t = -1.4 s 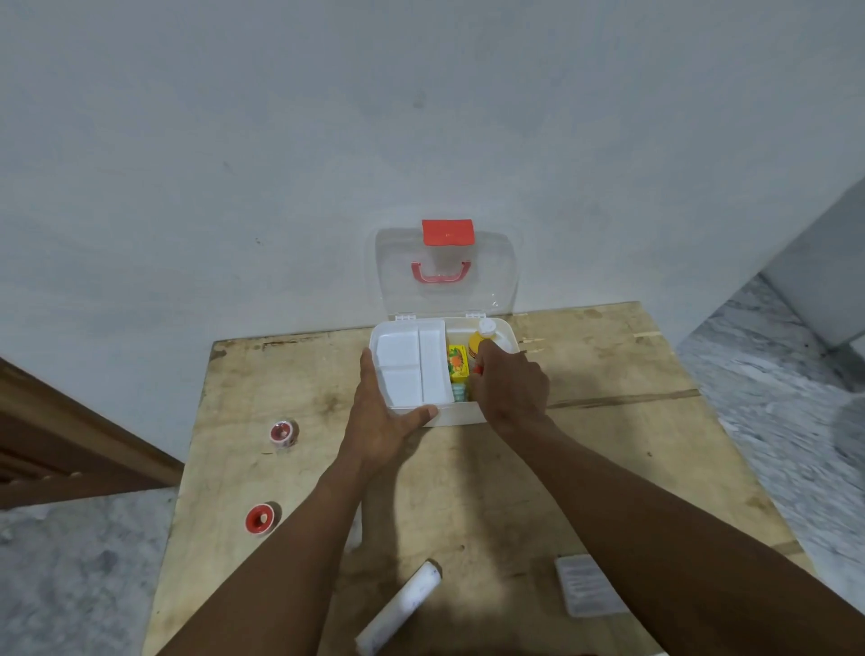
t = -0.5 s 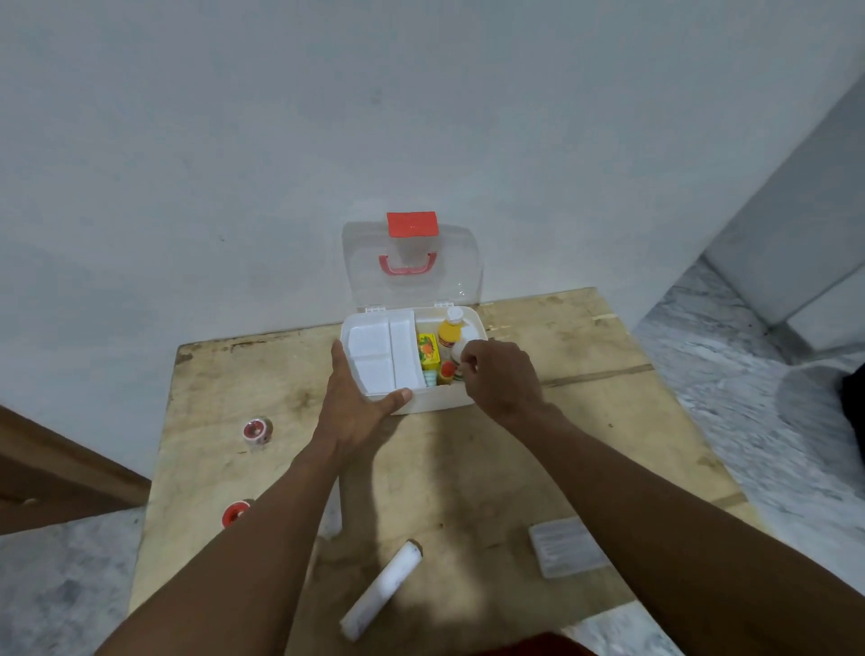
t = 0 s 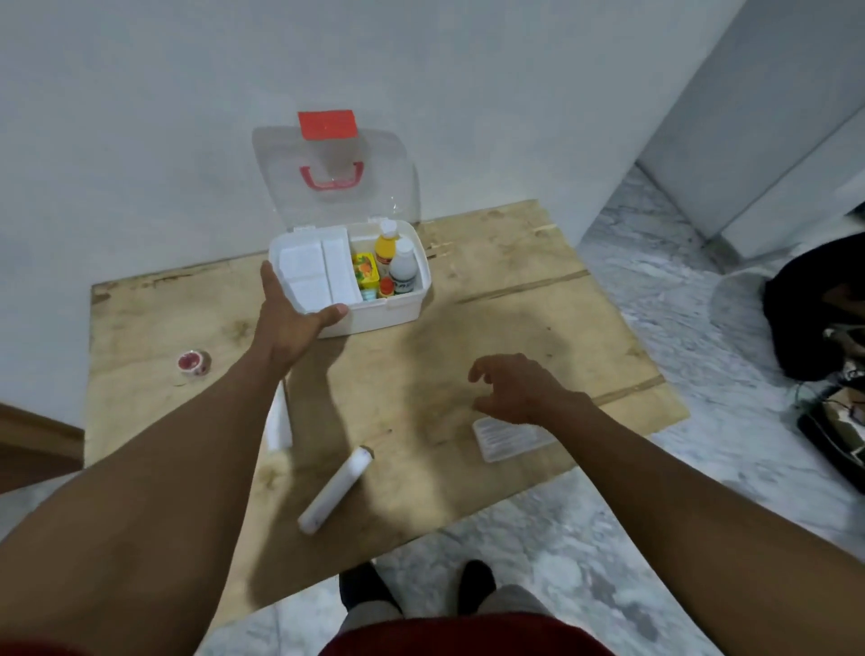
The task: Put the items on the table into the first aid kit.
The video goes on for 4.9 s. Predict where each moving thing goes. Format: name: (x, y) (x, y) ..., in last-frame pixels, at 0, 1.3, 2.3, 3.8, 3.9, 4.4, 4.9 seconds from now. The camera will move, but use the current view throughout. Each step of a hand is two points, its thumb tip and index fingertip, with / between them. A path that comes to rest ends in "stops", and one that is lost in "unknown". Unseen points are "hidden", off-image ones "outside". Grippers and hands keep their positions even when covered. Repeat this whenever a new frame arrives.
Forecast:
flat clear plastic case: (515, 436) (377, 252) (368, 255) (370, 270) stops
white gauze roll: (335, 490) (335, 490) (335, 490) (334, 493) (331, 491) (314, 458) (290, 425)
left hand: (344, 304)/(270, 258) (347, 305)/(288, 260) (344, 296)/(290, 252) (344, 297)/(262, 263) (344, 297)/(265, 262) (345, 299)/(280, 260) (346, 302)/(285, 262)
right hand: (471, 403)/(469, 378) (401, 302)/(402, 252) (374, 283)/(380, 262) (341, 499)/(331, 476) (343, 491)/(333, 475) (331, 449)/(326, 438) (329, 446)/(324, 429)

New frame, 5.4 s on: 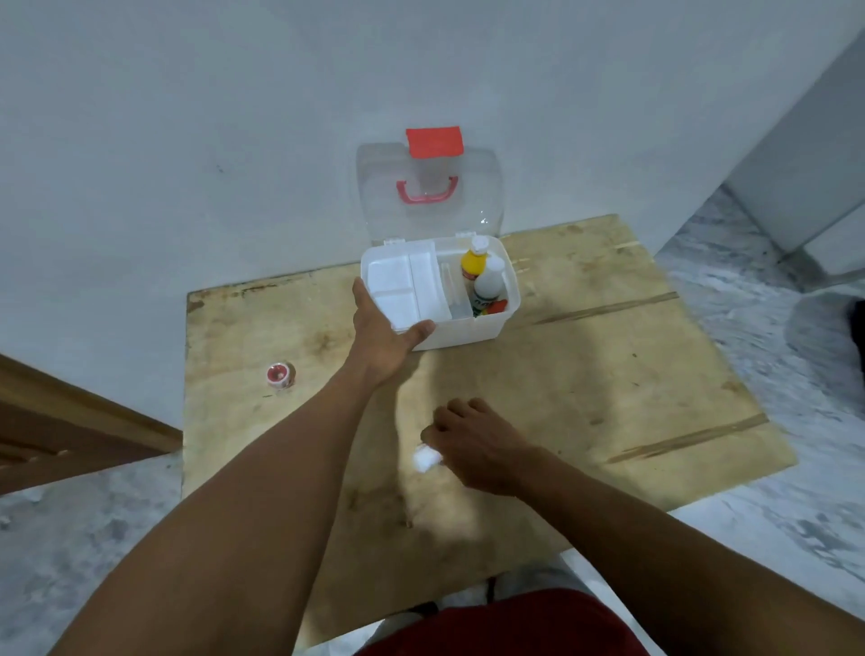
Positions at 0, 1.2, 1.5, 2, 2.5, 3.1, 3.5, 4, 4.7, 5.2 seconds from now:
white gauze roll: (428, 457) (493, 293) (514, 264) (530, 251) (511, 266) (498, 287) (489, 301) (490, 306) (482, 305) (482, 305)
white gauze roll: (426, 450) (481, 293) (487, 297) (471, 308) stops
left hand: (433, 322)/(375, 278) (437, 321)/(380, 278) (435, 321)/(379, 278) (434, 323)/(376, 278) (436, 323)/(376, 279) (435, 323)/(379, 277) (435, 323)/(378, 277) (434, 323)/(378, 277) (437, 324)/(376, 284) (444, 328)/(365, 311)
right hand: (452, 454)/(435, 439) (485, 300)/(486, 301) (509, 268)/(503, 268) (522, 260)/(534, 238) (514, 265)/(526, 250) (499, 282)/(513, 271) (494, 293)/(502, 294) (500, 301)/(507, 298) (458, 326)/(492, 246) (462, 324)/(500, 241)

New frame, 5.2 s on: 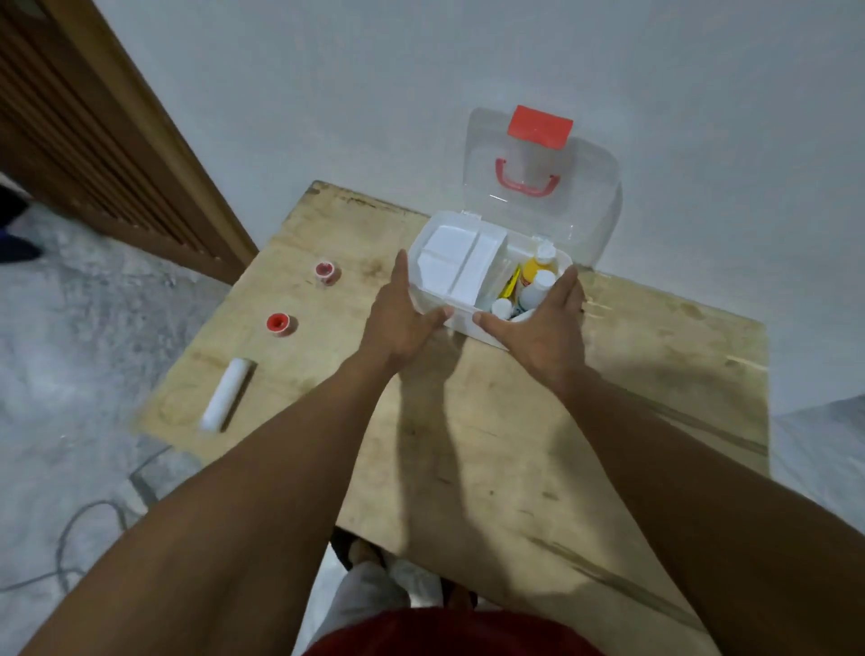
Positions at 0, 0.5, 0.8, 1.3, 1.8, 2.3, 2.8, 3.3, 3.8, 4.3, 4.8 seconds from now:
white gauze roll: (224, 395) (217, 391) (228, 385) (353, 298) (474, 232) (472, 257) (438, 256) stops
small red and white tape roll: (324, 272) (324, 272) (324, 272) (324, 272) (324, 272) (324, 272) (324, 272) (324, 272) (324, 272) (339, 268) (388, 205)
left hand: (456, 306)/(406, 254) (263, 397)/(251, 364) (233, 399)/(228, 360) (355, 316)/(355, 264) (474, 256)/(482, 206) (476, 281)/(475, 233) (452, 277)/(438, 224) (342, 297)/(335, 270) (307, 327)/(278, 290) (340, 276)/(335, 251) (388, 214)/(390, 192)
right hand: (477, 315)/(574, 265) (474, 318)/(572, 266) (477, 316)/(573, 266) (478, 316)/(577, 265) (478, 315)/(578, 263) (472, 319)/(569, 265) (443, 308)/(534, 252) (444, 310)/(527, 250) (445, 308)/(520, 252) (450, 306)/(536, 251) (445, 303)/(535, 247)

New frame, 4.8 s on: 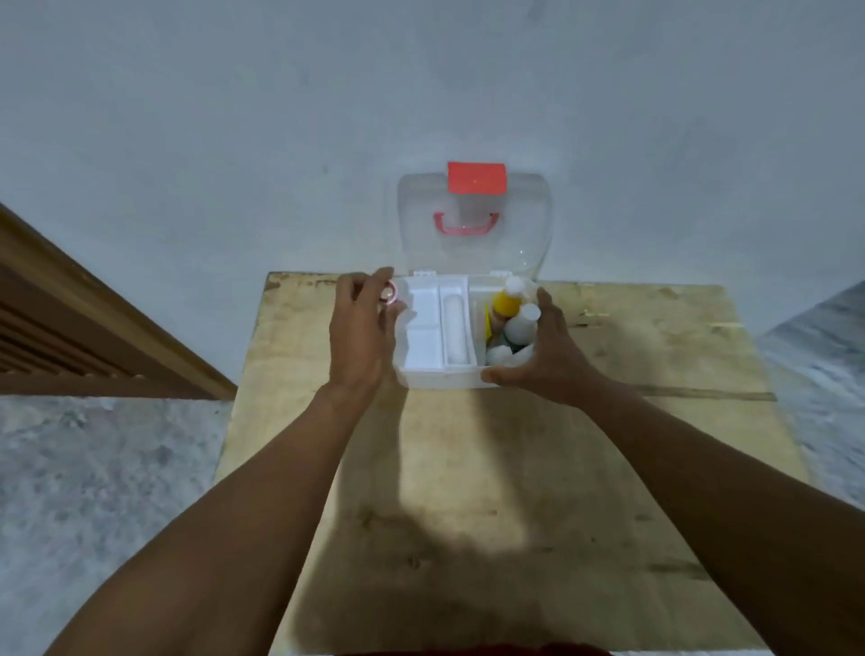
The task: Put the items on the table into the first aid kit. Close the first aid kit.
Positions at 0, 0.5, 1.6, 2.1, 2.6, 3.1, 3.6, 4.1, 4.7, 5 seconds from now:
small red and white tape roll: (388, 292) (419, 295) stops
left hand: (393, 302)/(385, 278) (421, 301)/(417, 286) (474, 359)/(393, 296) (468, 373)/(411, 307) (466, 375)/(403, 314) (466, 374)/(404, 319) (466, 373)/(397, 324) (453, 380)/(396, 316) (464, 371)/(405, 311) (448, 372)/(383, 311)
right hand: (483, 373)/(543, 289) (481, 376)/(538, 286) (482, 375)/(536, 285) (528, 330)/(531, 290) (498, 213)/(492, 157) (498, 239)/(516, 230) (495, 371)/(501, 365) (493, 395)/(492, 364) (477, 381)/(535, 317) (482, 360)/(534, 316)

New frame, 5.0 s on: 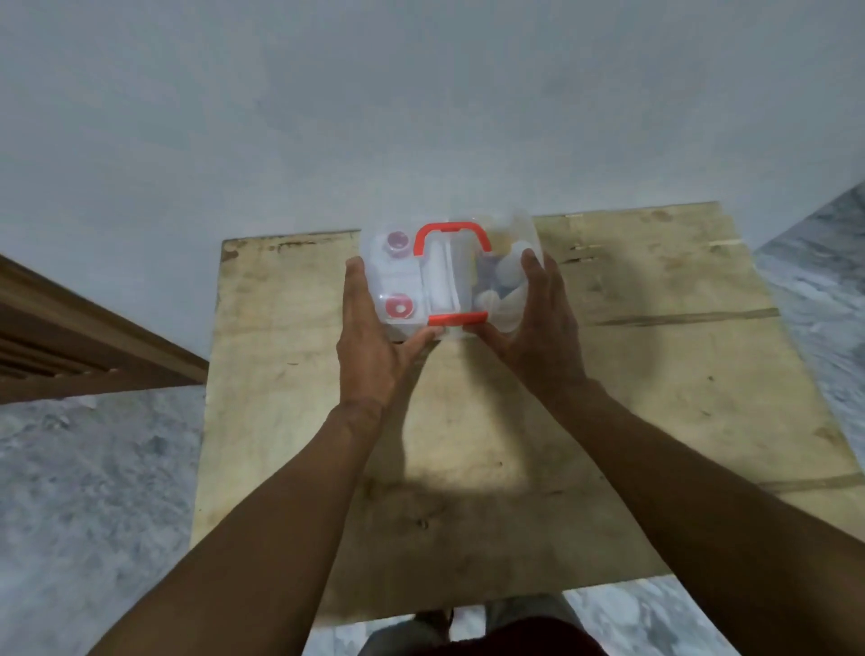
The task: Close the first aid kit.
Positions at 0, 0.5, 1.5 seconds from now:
clear first aid box with red handle: (450, 275) (452, 269) (440, 225)
white gauze roll: (487, 300) (488, 299) (480, 257)
white gauze roll: (439, 277) (440, 271) (433, 233)
red tape roll: (399, 307) (399, 303) (395, 262)
small red and white tape roll: (397, 242) (398, 238) (392, 201)
left hand: (435, 324)/(354, 265) (450, 316)/(384, 254) (442, 266)/(374, 208)
right hand: (472, 307)/(525, 251) (468, 315)/(527, 251) (467, 263)/(499, 191)

